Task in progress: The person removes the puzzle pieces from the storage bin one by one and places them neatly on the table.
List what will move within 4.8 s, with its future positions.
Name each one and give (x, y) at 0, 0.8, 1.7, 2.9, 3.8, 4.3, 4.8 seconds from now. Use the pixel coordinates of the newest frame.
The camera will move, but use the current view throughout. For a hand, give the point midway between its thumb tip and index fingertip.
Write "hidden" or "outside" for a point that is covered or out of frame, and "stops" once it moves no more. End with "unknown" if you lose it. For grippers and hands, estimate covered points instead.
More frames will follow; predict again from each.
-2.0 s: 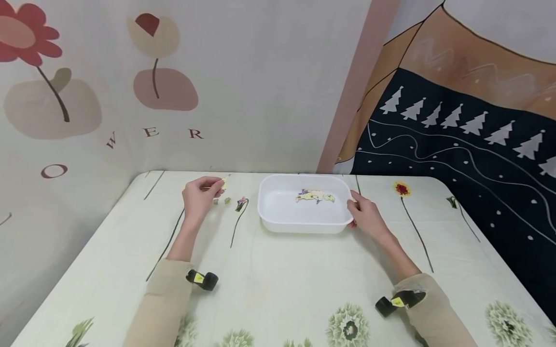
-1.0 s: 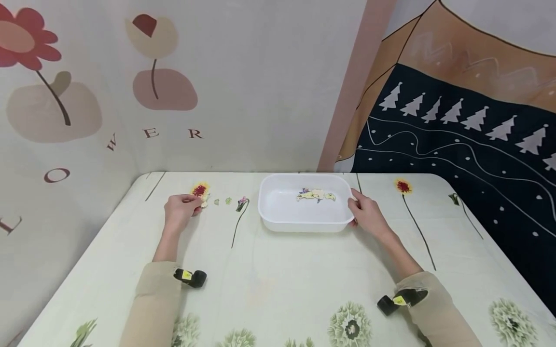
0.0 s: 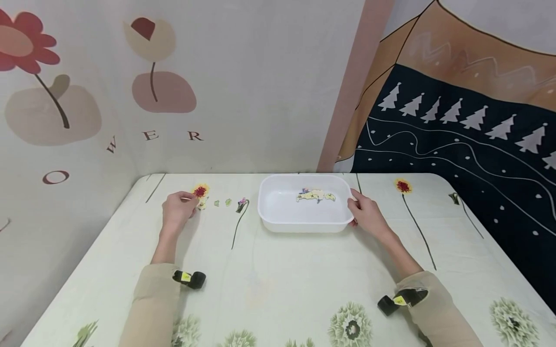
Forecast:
left hand: (187, 199) (212, 187) (254, 187) (290, 187) (293, 195) (294, 199) (287, 196)

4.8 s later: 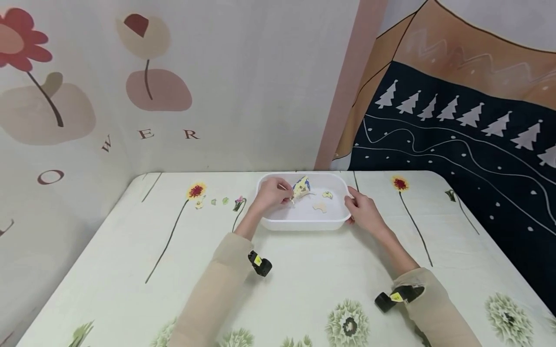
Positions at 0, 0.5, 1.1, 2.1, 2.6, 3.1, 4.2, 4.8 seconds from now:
yellow and blue rocket puzzle piece: (301, 188) (293, 176) (265, 167) (217, 177) (194, 188) (185, 196) (185, 201) (184, 202)
left hand: (284, 194) (276, 186) (250, 179) (202, 189) (179, 196) (169, 205) (167, 206) (168, 199)

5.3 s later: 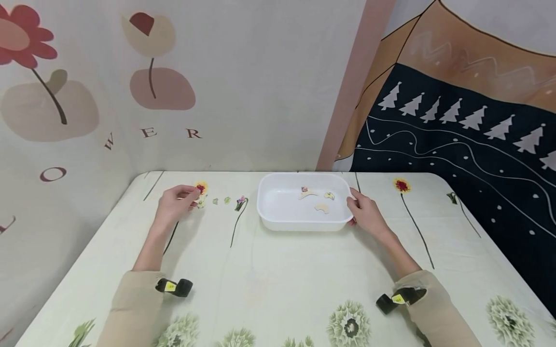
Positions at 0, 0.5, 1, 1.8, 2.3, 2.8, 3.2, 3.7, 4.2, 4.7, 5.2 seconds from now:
left hand: (189, 192) (215, 196) (235, 195) (271, 193) (296, 195) (311, 198) (317, 199) (320, 205) (318, 216) (317, 214) (323, 204)

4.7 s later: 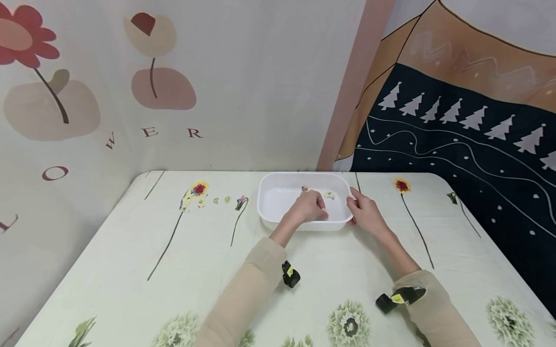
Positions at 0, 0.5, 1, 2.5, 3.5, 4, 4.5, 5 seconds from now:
red puzzle piece with beige back: (326, 205) (327, 203) (324, 199) (282, 180) (241, 184) (219, 186) (195, 189) (177, 194)
left hand: (317, 214) (323, 204) (319, 198) (274, 182) (231, 184) (209, 185) (185, 185) (164, 194)

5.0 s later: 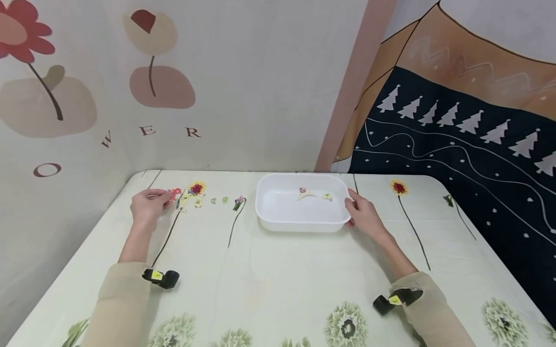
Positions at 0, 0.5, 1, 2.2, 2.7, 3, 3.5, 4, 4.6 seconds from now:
red puzzle piece with beige back: (174, 194) (168, 198) (165, 200) stops
left hand: (161, 194) (154, 198) (151, 201) (144, 203) (154, 193) (170, 185) (204, 183) (236, 181) (267, 181)

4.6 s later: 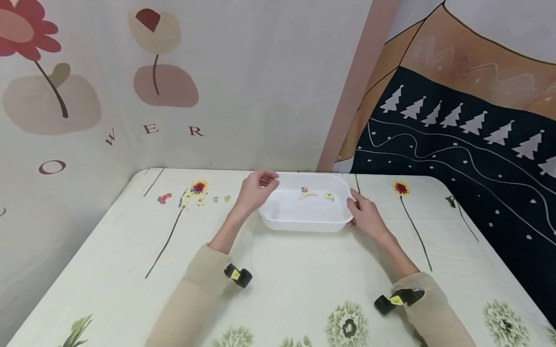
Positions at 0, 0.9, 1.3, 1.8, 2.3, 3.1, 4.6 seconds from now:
curved purple puzzle piece with beige back: (309, 195) (309, 195) (309, 195) (310, 196) (309, 189) (312, 191) (273, 189)
left hand: (270, 180) (295, 187) (298, 191) (298, 196) (296, 191) (299, 192) (265, 176)

